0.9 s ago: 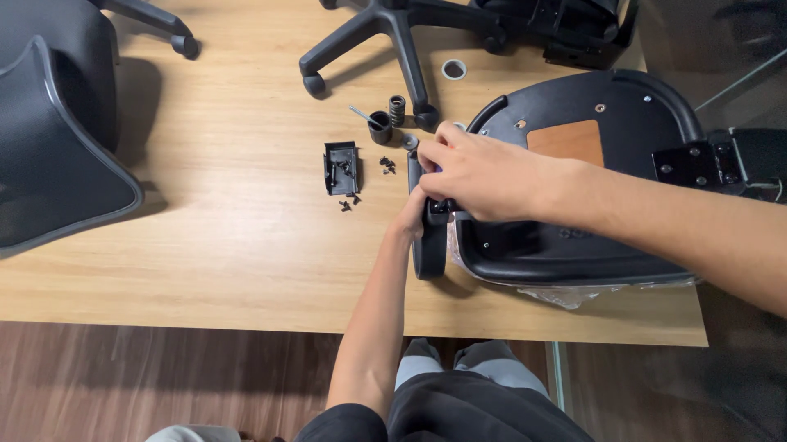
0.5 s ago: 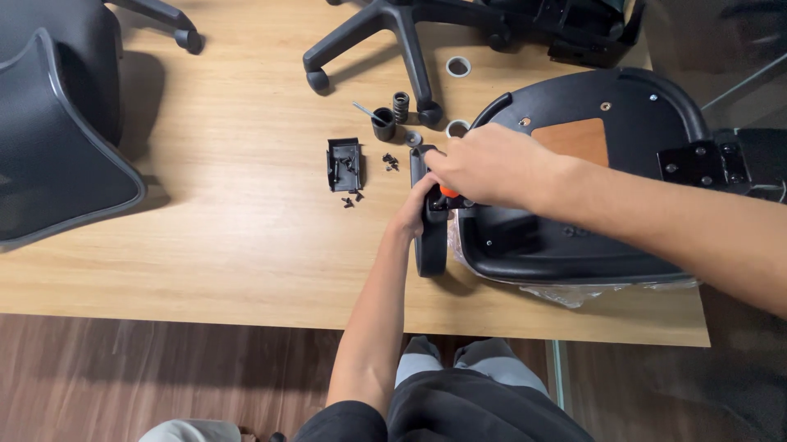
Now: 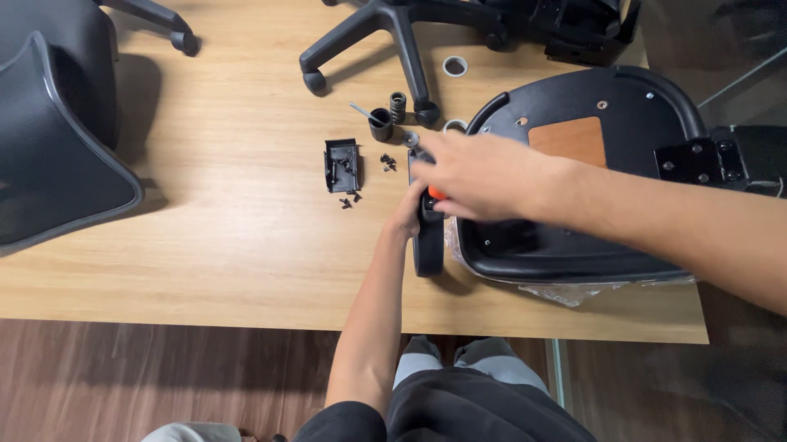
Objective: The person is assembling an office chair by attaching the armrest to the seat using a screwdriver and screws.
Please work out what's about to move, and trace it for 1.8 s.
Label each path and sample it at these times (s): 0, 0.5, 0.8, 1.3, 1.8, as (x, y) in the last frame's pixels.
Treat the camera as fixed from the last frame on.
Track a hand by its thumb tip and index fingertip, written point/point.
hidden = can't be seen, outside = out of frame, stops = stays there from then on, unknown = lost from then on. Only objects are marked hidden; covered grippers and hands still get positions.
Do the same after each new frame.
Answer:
orange-handled screwdriver: (437, 192) (444, 189) (450, 189) (446, 193) (457, 186)
right hand: (442, 207)/(430, 173) (460, 188)/(441, 183) (437, 183)/(460, 158) (455, 200)/(445, 188) (455, 179)/(470, 161)

